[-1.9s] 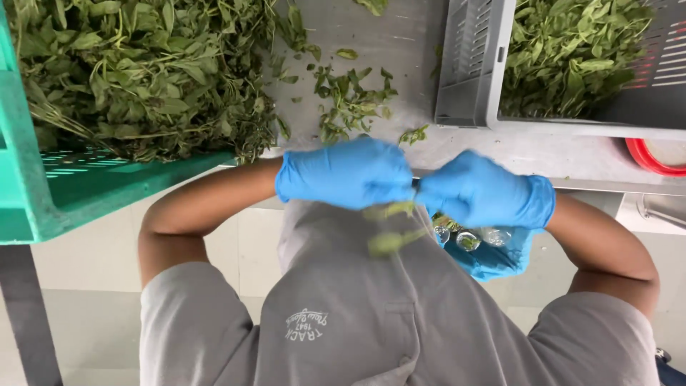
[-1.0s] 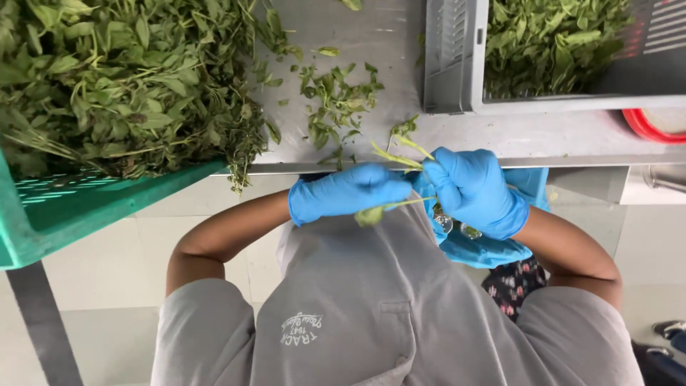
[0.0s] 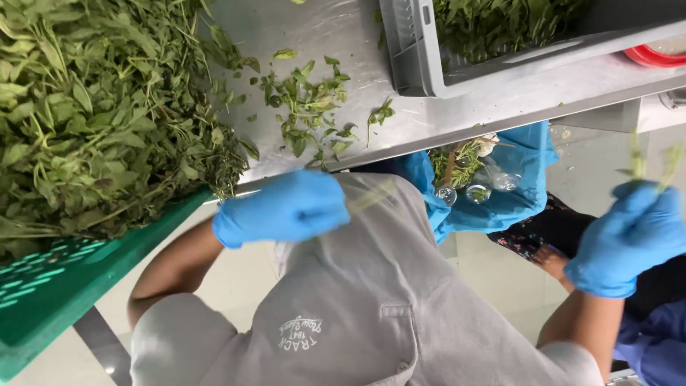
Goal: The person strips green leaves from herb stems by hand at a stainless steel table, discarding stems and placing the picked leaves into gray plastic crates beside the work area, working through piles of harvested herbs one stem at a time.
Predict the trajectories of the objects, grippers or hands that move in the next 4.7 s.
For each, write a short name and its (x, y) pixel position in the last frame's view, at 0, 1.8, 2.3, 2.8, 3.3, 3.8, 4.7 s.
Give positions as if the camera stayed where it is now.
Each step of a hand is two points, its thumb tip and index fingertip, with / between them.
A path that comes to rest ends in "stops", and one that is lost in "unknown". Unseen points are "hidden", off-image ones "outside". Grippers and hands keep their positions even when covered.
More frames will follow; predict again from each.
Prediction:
pile of leaf scraps: (308, 107) (308, 107) (308, 107) (312, 103) (309, 102) (332, 106) (299, 106)
right hand: (649, 194)/(619, 203) (385, 122)/(390, 99) (378, 114)/(378, 98) (352, 104)/(348, 97) (358, 58)/(359, 35) (361, 44)/(373, 14) (321, 65)/(341, 32)

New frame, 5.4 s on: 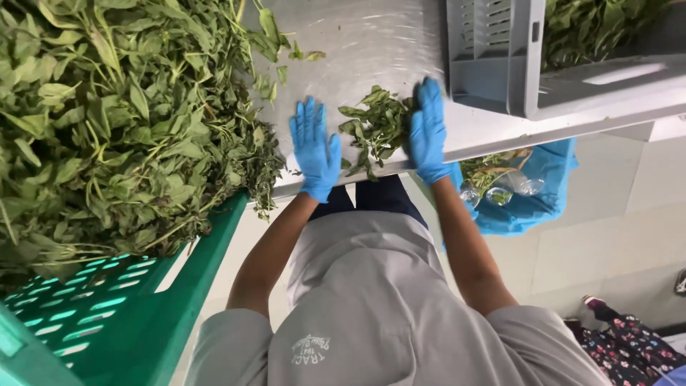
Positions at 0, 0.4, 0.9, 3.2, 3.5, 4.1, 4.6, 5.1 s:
pile of leaf scraps: (378, 127) (412, 128) (532, 151) (496, 151) stops
left hand: (338, 132)/(323, 101) (409, 119)/(407, 95) (531, 143)/(521, 118) unknown
right hand: (417, 110)/(424, 84) (409, 121)/(411, 99) (522, 149)/(519, 136) (499, 81)/(496, 64) (481, 150)/(494, 128) (438, 133)/(449, 129) (440, 139)/(450, 141) (445, 147)/(447, 135)

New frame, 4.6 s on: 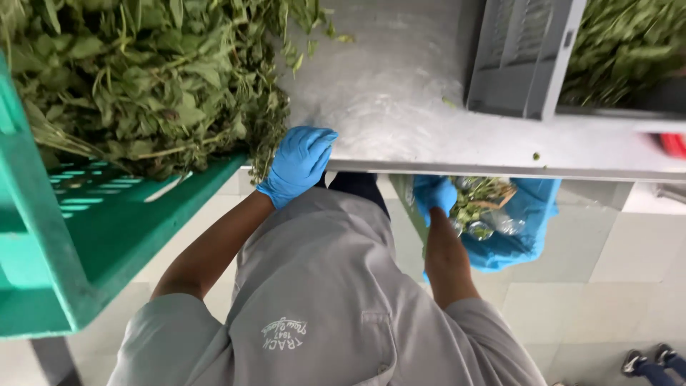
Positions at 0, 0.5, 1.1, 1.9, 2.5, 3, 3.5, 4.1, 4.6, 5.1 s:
small leafy herb sprig: hidden outside (401, 26) (334, 64) (357, 75) (507, 79) hidden hidden hidden hidden
bushy herb sprig: hidden outside outside outside outside outside outside outside outside (377, 47)
left hand: (329, 149)/(334, 134) outside (383, 58)/(381, 52) (332, 70)/(328, 65) (354, 100)/(352, 96) (392, 107)/(395, 105) (366, 74)/(365, 72) (336, 51)/(327, 21) (302, 37)/(291, 11) (362, 49)/(360, 36)
right hand: (420, 176)/(429, 180) (423, 182)/(427, 172) (402, 65)/(405, 54) (487, 202)/(492, 203) (375, 119)/(377, 94) (489, 81)/(489, 81) (625, 47)/outside (360, 73)/(388, 41) outside (374, 73)/(371, 66)

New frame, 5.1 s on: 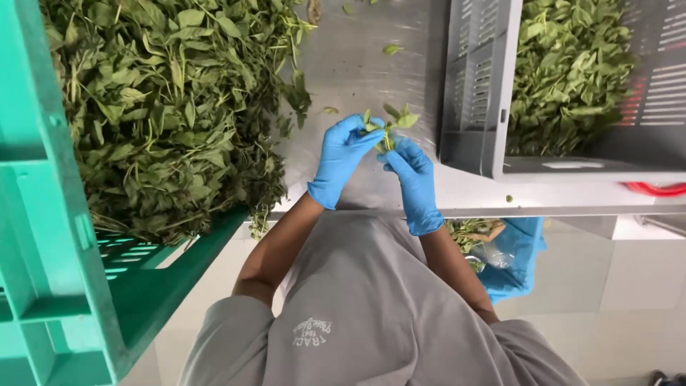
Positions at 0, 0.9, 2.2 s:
bushy herb sprig: (389, 127) (405, 308) (413, 265)
left hand: (378, 135)/(376, 125) (395, 280)/(394, 270) (395, 238)/(396, 227)
right hand: (390, 156)/(387, 150) (414, 249)/(411, 244) (415, 230)/(408, 223)

